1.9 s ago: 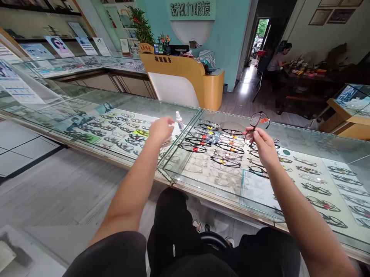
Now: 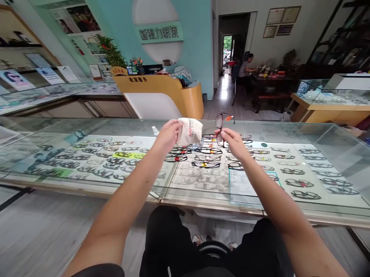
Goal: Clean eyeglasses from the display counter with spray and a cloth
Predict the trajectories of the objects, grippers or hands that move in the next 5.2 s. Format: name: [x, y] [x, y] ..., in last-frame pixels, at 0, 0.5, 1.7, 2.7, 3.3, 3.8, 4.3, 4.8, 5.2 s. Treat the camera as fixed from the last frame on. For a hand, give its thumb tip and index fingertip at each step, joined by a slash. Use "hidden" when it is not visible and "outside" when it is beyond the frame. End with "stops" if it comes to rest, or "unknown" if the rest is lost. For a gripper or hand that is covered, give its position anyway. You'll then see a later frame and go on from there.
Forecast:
dark red-framed eyeglasses: [221, 129] [219, 132] [215, 134] [214, 134] [211, 137] [212, 137] [213, 137] [217, 133] [212, 142]
white cleaning cloth: [190, 132] [216, 127] [211, 130] [212, 129] [209, 131] [209, 132] [210, 132] [204, 134] [192, 150]
left hand: [184, 125]/[180, 124] [212, 126]/[207, 126] [213, 130]/[208, 125] [214, 131]/[214, 132] [210, 125]/[212, 134] [214, 129]/[212, 132] [213, 129]/[213, 131] [203, 122]/[207, 130] [204, 141]/[200, 147]
right hand: [220, 131]/[215, 135] [218, 131]/[214, 139] [215, 135]/[211, 143] [215, 136]/[211, 144] [210, 139]/[207, 147] [211, 138]/[208, 146] [211, 138]/[208, 145] [216, 137]/[213, 140] [218, 149]/[209, 148]

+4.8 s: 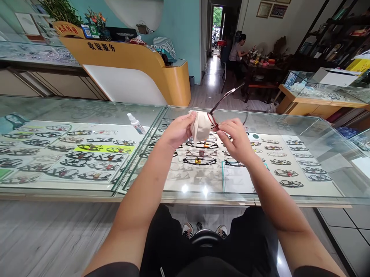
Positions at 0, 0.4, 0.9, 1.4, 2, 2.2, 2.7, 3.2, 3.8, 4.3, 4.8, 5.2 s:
dark red-framed eyeglasses: [217, 126] [209, 136] [211, 133] [219, 126] [218, 126] [218, 126] [220, 125] [217, 122] [219, 126] [235, 117] [225, 123] [226, 124]
white cleaning cloth: [201, 126] [185, 146] [198, 146] [210, 139] [214, 141] [215, 139] [214, 138] [209, 137] [208, 142] [212, 130] [216, 139] [219, 134]
left hand: [200, 111]/[203, 122] [200, 135]/[194, 142] [213, 136]/[208, 140] [221, 132]/[218, 135] [222, 130]/[219, 136] [223, 134]/[220, 133] [226, 134]/[221, 135] [219, 127]/[215, 131] [217, 127]/[215, 138] [212, 121]/[214, 128] [223, 131]/[219, 140] [225, 131]/[221, 129]
right hand: [217, 131]/[212, 134] [216, 144]/[205, 143] [219, 135]/[213, 126] [219, 127]/[218, 127] [222, 127]/[221, 129] [221, 127]/[220, 130] [222, 126]/[220, 128] [224, 124]/[224, 123] [223, 126]/[219, 127] [232, 119]/[232, 122] [225, 124]/[225, 128] [226, 123]/[224, 127]

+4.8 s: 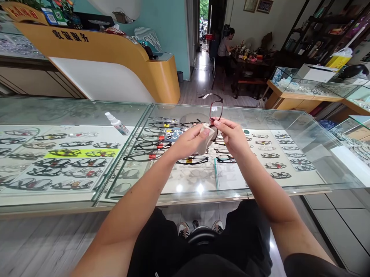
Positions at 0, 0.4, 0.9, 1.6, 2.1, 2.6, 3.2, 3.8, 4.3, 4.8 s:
left hand: [212, 129]/[209, 138] [214, 129]/[211, 127] [217, 129]/[210, 135] [213, 125]/[211, 133] [218, 132]/[214, 131] [216, 130]/[212, 130] [217, 135]/[215, 131] [214, 130]/[213, 132] [217, 139]/[213, 132] [209, 124]/[208, 128]

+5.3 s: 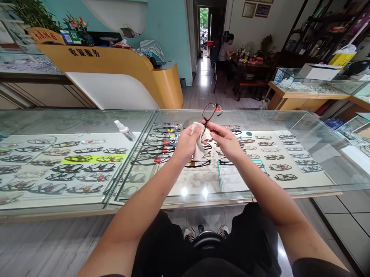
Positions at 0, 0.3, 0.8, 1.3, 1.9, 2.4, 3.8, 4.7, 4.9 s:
dark red-framed eyeglasses: [206, 123] [209, 122] [208, 125] [213, 125] [213, 124] [217, 122] [219, 121] [213, 125] [205, 121]
white cleaning cloth: [200, 139] [204, 137] [197, 137] [205, 136] [208, 136] [202, 138] [89, 164] [87, 176] [87, 176]
left hand: [205, 124]/[204, 130] [212, 131]/[209, 131] [205, 124]/[202, 134] [215, 134]/[211, 134] [216, 135]/[212, 134] [205, 123]/[206, 131] [117, 151]/[102, 154] [211, 131]/[194, 113] [204, 125]/[185, 111]
right hand: [209, 132]/[203, 124] [215, 125]/[216, 126] [218, 119]/[224, 139] [211, 127]/[209, 131] [214, 123]/[207, 127] [219, 121]/[212, 124] [222, 122]/[217, 127] [217, 128]/[220, 116] [212, 130]/[225, 114]

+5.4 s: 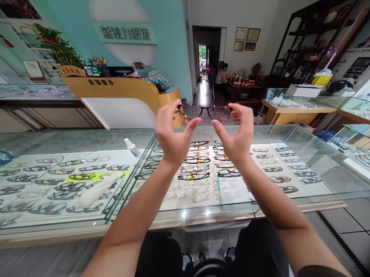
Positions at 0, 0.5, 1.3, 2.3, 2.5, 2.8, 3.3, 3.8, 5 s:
dark red-framed eyeglasses: [205, 112] [206, 88] [204, 93] [209, 89] [208, 89] [209, 90] [204, 93] [203, 94] [187, 87]
left hand: [201, 119]/[182, 101] [198, 100]/[180, 81] [196, 100]/[179, 84] [199, 102]/[186, 92] [198, 101]/[186, 93] [199, 101]/[185, 95] [200, 102]/[181, 93] [200, 103]/[179, 90] [189, 97]/[164, 77]
right hand: [215, 121]/[227, 105] [220, 100]/[231, 79] [215, 104]/[222, 92] [224, 97]/[233, 75] [225, 97]/[232, 79] [226, 98]/[232, 78] [222, 101]/[225, 86] [220, 103]/[220, 91] [205, 110]/[210, 78]

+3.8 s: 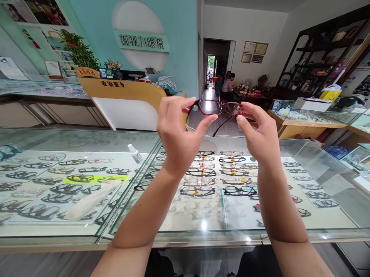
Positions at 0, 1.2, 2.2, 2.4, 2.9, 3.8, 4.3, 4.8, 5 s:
dark red-framed eyeglasses: [221, 107] [205, 99] [214, 108] [208, 104] [204, 104] [211, 108] [214, 112] [218, 119] [218, 120]
left hand: [218, 117]/[196, 102] [204, 109]/[181, 87] [211, 121]/[186, 97] [205, 116]/[179, 94] [203, 114]/[174, 93] [206, 117]/[187, 95] [209, 118]/[196, 99] [219, 128]/[206, 101] [220, 127]/[207, 101]
right hand: [238, 117]/[238, 104] [221, 124]/[231, 91] [230, 115]/[226, 101] [232, 117]/[234, 97] [231, 121]/[236, 94] [237, 111]/[228, 99] [237, 111]/[225, 102] [224, 120]/[221, 121] [222, 123]/[219, 123]

